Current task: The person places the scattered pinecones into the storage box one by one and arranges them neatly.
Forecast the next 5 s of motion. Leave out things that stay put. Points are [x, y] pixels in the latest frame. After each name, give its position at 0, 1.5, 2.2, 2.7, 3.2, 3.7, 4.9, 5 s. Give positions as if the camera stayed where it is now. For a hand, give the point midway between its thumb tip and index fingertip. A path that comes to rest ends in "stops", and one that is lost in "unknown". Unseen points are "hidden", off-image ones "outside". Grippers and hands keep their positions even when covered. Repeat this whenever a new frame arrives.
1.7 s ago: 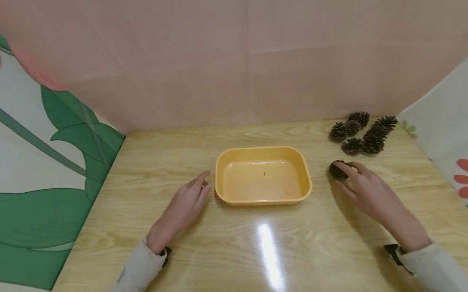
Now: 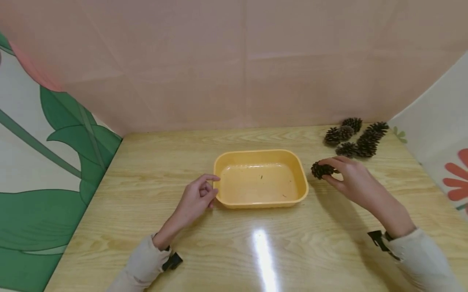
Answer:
round brown pinecone: [322, 170] [312, 155] [296, 153] [291, 159] [289, 162] [285, 170] [278, 172] [278, 172]
right hand: [330, 170] [321, 158] [305, 157] [300, 161] [299, 164] [299, 165] [315, 156] [317, 154]

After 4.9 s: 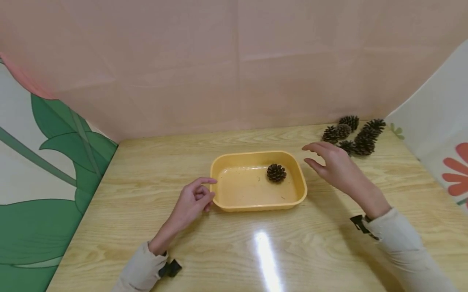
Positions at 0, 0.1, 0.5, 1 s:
right hand: [313, 155] [315, 153] [325, 149] [335, 141]

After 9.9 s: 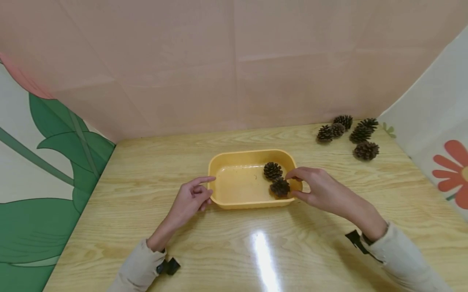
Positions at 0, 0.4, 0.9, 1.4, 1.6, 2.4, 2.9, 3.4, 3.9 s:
right hand: [298, 187] [298, 187] [297, 182] [302, 171] [305, 166] [332, 149] [345, 145] [354, 143] [363, 142]

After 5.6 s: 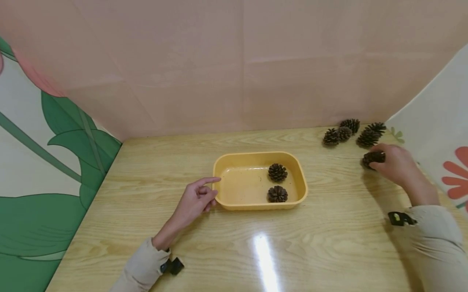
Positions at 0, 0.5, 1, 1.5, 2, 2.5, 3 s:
large brown pinecone: [374, 160] [373, 159] [371, 156] [371, 152] [367, 148] [362, 146] [345, 147]
right hand: [379, 157] [378, 157] [376, 155] [374, 150] [370, 147] [365, 145] [351, 148]

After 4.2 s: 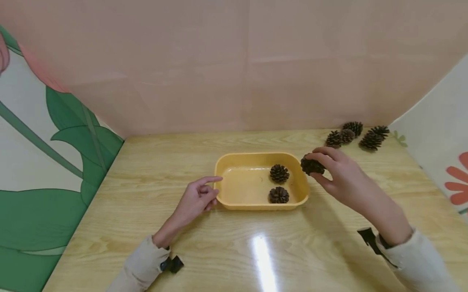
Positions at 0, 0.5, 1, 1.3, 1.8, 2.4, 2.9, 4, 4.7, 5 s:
large brown pinecone: [313, 165] [294, 176] [277, 183] [269, 188] [263, 192] [259, 195] [255, 196] stops
right hand: [317, 167] [298, 178] [284, 186] [275, 192] [267, 195] [266, 194] [268, 195] [298, 162] [318, 148] [324, 144]

